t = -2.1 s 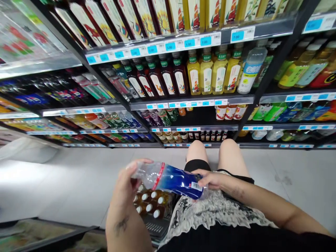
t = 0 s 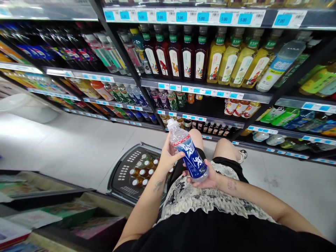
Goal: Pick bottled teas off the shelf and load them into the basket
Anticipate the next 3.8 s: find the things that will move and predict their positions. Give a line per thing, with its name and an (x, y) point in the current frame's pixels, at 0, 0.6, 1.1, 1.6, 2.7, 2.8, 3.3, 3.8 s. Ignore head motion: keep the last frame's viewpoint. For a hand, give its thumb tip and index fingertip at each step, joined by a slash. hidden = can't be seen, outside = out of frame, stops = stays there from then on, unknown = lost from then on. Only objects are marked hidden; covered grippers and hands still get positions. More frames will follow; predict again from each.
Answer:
clear bottle with blue label: (188, 152) (188, 150) (194, 150) (202, 152) (205, 152) (205, 153) (207, 158) (195, 154)
left hand: (184, 152)/(173, 128) (186, 149)/(172, 129) (190, 147)/(179, 128) unknown
right hand: (205, 159)/(185, 166) (201, 156)/(184, 167) (206, 157)/(188, 165) (215, 161)/(199, 166) (214, 156)/(201, 168) (215, 157)/(202, 169) (218, 160)/(203, 172) (208, 154)/(195, 164)

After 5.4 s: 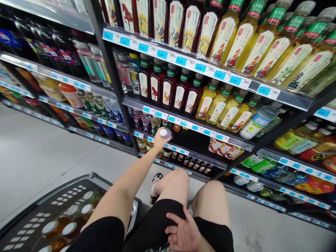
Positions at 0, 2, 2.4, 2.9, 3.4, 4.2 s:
amber tea bottle with white label: hidden (124, 231) (127, 229) (113, 238) (93, 250) (174, 213)
left hand: (171, 137)/(165, 129) (126, 239)/(127, 225) (133, 232)/(131, 225) unknown
right hand: (185, 204)/(166, 216) (182, 206)/(168, 212) (184, 207)/(171, 212) (183, 206)/(169, 211) (182, 206)/(169, 212) (184, 214)/(170, 231)

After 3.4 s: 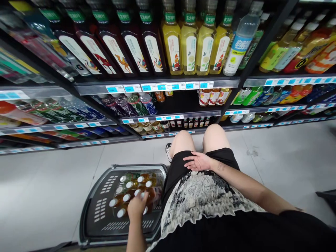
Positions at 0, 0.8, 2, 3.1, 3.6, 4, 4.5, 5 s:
amber tea bottle with white label: (146, 199) (186, 159) (185, 151) (189, 150) (196, 147) stops
left hand: (147, 192)/(145, 194) (171, 141)/(173, 144) (177, 151)/(185, 148) (192, 150)/(184, 147) (197, 147)/(191, 143) (197, 149)/(194, 145) stops
right hand: (192, 153)/(183, 160) (195, 156)/(190, 169) (198, 162)/(188, 167) (197, 149)/(190, 160) (203, 147)/(195, 158) stops

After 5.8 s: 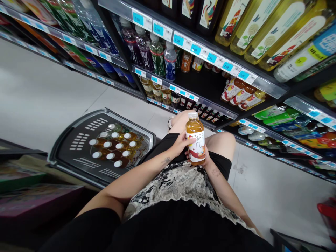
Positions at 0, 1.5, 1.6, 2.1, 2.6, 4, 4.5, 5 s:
amber tea bottle with white label: (196, 139) (188, 137) (185, 138) (204, 99) (210, 87) hidden hidden hidden
left hand: (196, 140)/(194, 134) (190, 135)/(188, 132) (190, 136)/(187, 131) (206, 106)/(208, 91) (212, 94)/(209, 80) unknown
right hand: (200, 141)/(187, 148) (195, 139)/(182, 145) (193, 138)/(182, 142) (189, 137)/(182, 138) (183, 136)/(181, 135) (184, 137)/(180, 135) (188, 134)/(184, 134) (190, 135)/(187, 135)

